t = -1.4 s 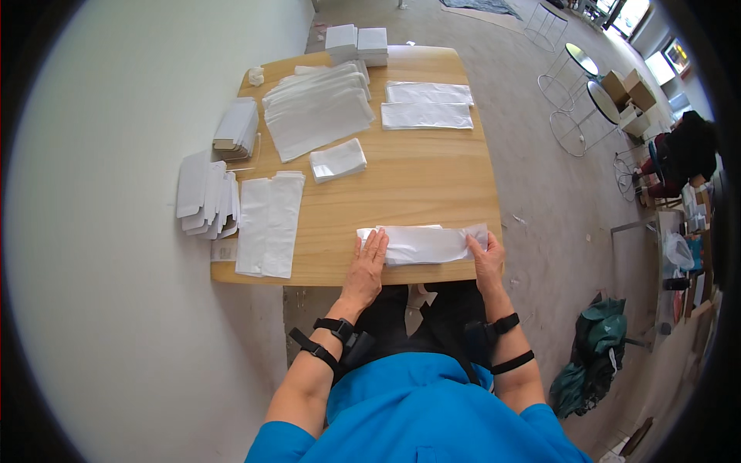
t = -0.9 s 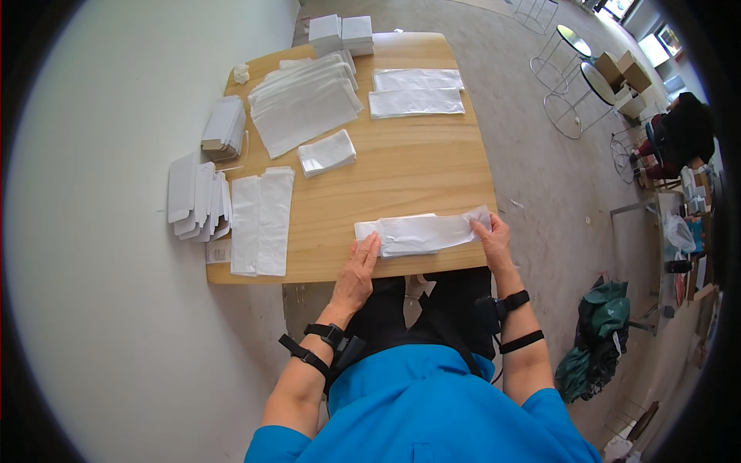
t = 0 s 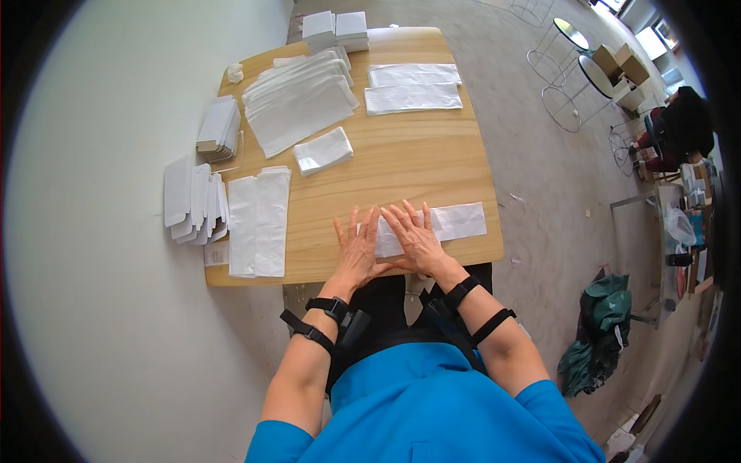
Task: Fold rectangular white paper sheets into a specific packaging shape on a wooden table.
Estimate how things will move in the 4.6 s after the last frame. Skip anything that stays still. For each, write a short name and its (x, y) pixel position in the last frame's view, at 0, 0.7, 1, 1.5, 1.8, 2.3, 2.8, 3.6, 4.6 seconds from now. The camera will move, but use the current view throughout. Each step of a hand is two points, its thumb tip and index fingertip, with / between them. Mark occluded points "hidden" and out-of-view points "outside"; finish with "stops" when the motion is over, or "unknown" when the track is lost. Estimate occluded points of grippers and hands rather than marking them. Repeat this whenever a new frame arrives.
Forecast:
long white paper sheet: (366, 231) (365, 233) (366, 234) (361, 241) (360, 241) (360, 240) (386, 229) (372, 224) (358, 239)
left hand: (390, 263)/(374, 208) (377, 257)/(371, 237) (371, 257)/(369, 245) (344, 247)/(339, 245) (348, 244)/(345, 243) (348, 245)/(346, 241) (403, 250)/(401, 238) (372, 237)/(350, 232) (336, 249)/(333, 249)
right hand: (394, 262)/(385, 210) (396, 236)/(389, 231) (396, 236)/(391, 231) (394, 237)/(391, 231) (397, 245)/(394, 234) (393, 242)/(389, 222) (405, 227)/(408, 233) (403, 219)/(388, 226) (404, 214)/(384, 228)

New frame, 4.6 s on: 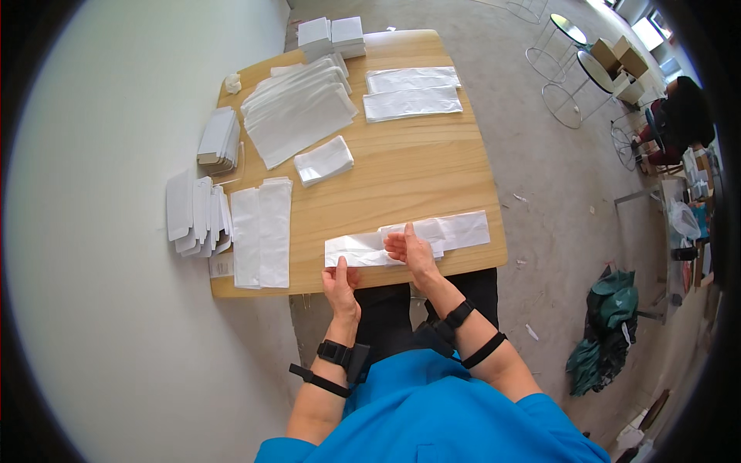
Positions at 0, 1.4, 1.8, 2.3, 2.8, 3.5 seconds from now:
long white paper sheet: (438, 233) (438, 233) (438, 233) (438, 233) (454, 231) (440, 237)
long white paper sheet: (362, 249) (405, 241) (404, 242) (406, 242) (409, 241) (403, 248)
left hand: (341, 258)/(338, 258) (394, 256)/(393, 245) (379, 243)/(372, 242) (389, 239)/(383, 242) (384, 239)/(380, 244) (393, 267)/(392, 214)
right hand: (409, 222)/(389, 236) (422, 237)/(430, 232) (421, 238)/(429, 233) (424, 238)/(432, 232) (448, 236)/(453, 227) (427, 266)/(403, 221)

